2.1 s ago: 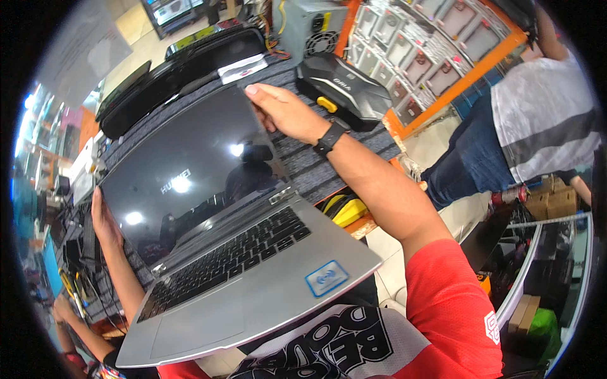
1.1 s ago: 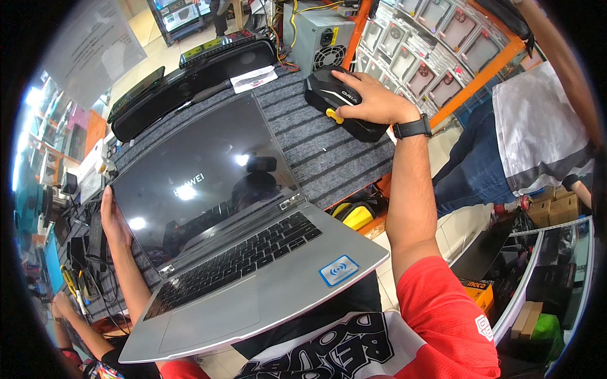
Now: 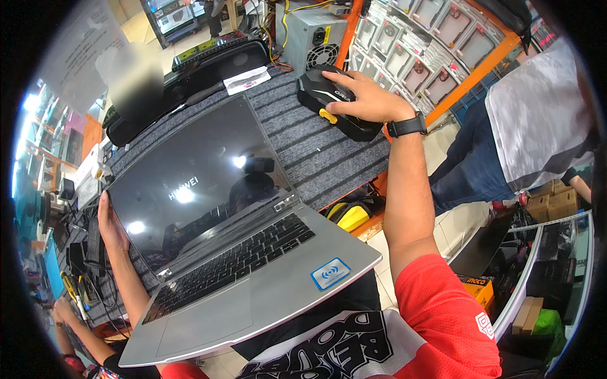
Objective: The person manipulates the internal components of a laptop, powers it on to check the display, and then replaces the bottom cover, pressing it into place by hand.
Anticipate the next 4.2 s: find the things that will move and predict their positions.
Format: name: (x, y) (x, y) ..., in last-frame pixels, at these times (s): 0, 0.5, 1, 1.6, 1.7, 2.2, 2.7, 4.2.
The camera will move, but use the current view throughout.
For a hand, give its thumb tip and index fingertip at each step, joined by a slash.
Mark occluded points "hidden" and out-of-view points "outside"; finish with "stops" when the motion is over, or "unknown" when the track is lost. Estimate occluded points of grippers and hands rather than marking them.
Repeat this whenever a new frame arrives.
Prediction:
left hand: (102, 197)/(110, 187) (113, 183)/(121, 179) (112, 180)/(121, 193) (113, 180)/(121, 194) (112, 180)/(121, 194) (112, 180)/(121, 194) (112, 180)/(121, 193) (105, 197)/(113, 188)
right hand: (329, 112)/(326, 72) (343, 107)/(334, 69) (344, 95)/(333, 66) (346, 94)/(338, 66) (344, 94)/(337, 66) (343, 100)/(333, 66) (343, 101)/(331, 64) (320, 111)/(318, 72)

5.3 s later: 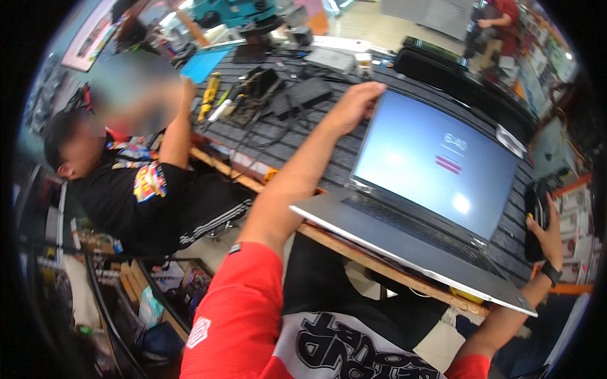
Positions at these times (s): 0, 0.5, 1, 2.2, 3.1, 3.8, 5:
silver Huawei laptop: (419, 216) (427, 204) (433, 190) (415, 225) stops
left hand: (382, 86)/(386, 94) (390, 85)/(392, 98) (388, 88)/(394, 93) (371, 75)/(383, 80) (360, 72)/(368, 70) (368, 72)/(380, 75) (366, 73)/(377, 74)

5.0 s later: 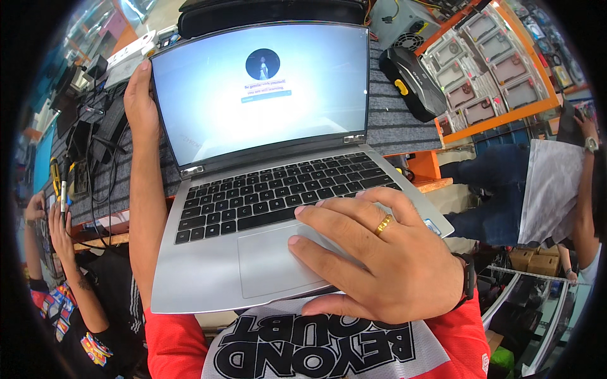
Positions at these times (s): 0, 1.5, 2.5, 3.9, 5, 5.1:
silver Huawei laptop: (275, 159) (275, 159) (275, 158) (236, 116) (255, 100) (254, 94)
left hand: (144, 65)/(158, 58) (143, 66)/(157, 59) (146, 65)/(161, 58) (162, 60)/(178, 64) (168, 73)/(177, 68) (167, 73)/(178, 66)
right hand: (317, 310)/(310, 246) (318, 300)/(322, 247) (318, 298)/(318, 242) (299, 92)/(304, 61) (259, 23)/(265, 20) (256, 21)/(264, 19)

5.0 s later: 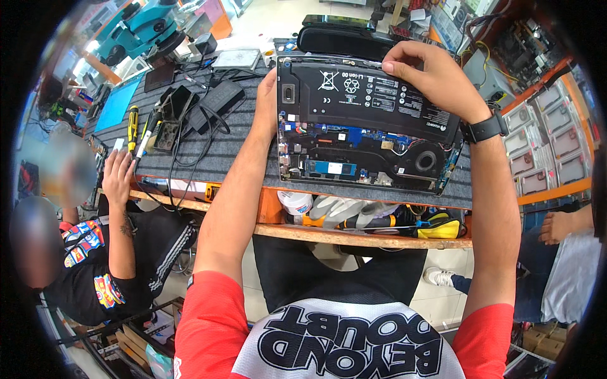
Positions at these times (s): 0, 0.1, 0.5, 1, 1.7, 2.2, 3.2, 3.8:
silver Huawei laptop: (365, 128) (365, 123) (366, 121) (356, 126) (363, 136) (365, 137) (361, 140) (374, 135)
left hand: (287, 75)/(297, 74) (286, 75)/(296, 72) (291, 70)/(302, 75) (293, 73)/(303, 77) (291, 81)/(303, 81) (297, 76)/(307, 84) (319, 71)/(294, 77) (324, 75)/(297, 89)
right hand: (389, 67)/(391, 65) (388, 64)/(390, 63) (381, 69)/(386, 66) (375, 72)/(382, 76) (366, 85)/(374, 89) (362, 83)/(379, 91) (454, 165)/(454, 160) (441, 113)/(440, 125)

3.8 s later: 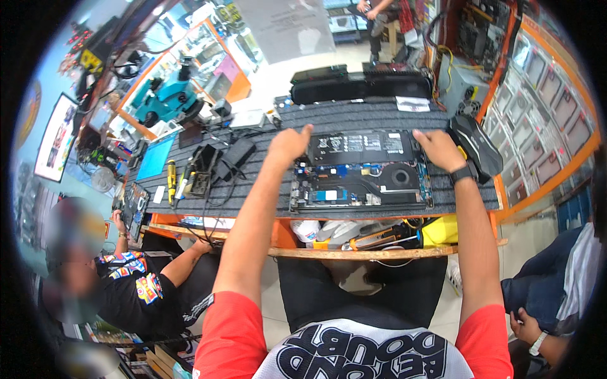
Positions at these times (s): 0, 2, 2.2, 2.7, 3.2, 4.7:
silver Huawei laptop: (362, 169) (364, 174) (361, 176) (356, 174) (350, 172) (330, 184)
right hand: (416, 131)/(423, 142) (411, 125)/(416, 144) (416, 125)/(421, 149) (420, 122)/(426, 138) (351, 131)/(360, 130) (361, 208)/(356, 179)

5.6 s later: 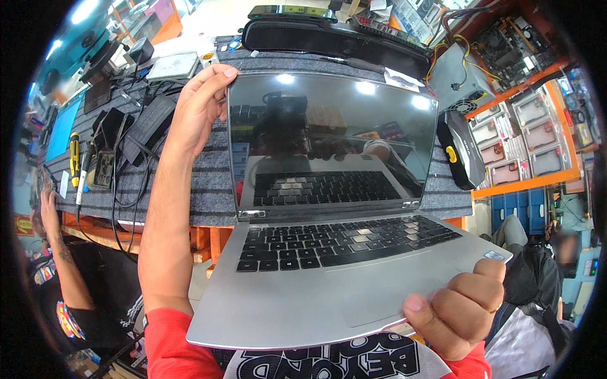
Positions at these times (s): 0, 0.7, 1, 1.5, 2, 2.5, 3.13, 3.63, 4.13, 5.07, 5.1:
silver Huawei laptop: (334, 216) (328, 157) (332, 151) (326, 151) (323, 152) (329, 153) (335, 158) (341, 154) stops
left hand: (228, 70)/(236, 76) (230, 84)/(241, 84) (233, 83)/(247, 82) (236, 72)/(244, 88) (248, 83)/(249, 95) (251, 89)/(252, 100) (257, 93)/(252, 93) (247, 86)/(245, 81) (243, 88)/(245, 86) (187, 63)/(190, 53) (171, 47)/(172, 32)
right hand: (401, 305)/(403, 305) (374, 116)/(387, 86) (339, 94)/(343, 75) (333, 101)/(338, 88) (334, 98)/(338, 91) (337, 107)/(338, 94) (367, 114)/(367, 81) unknown

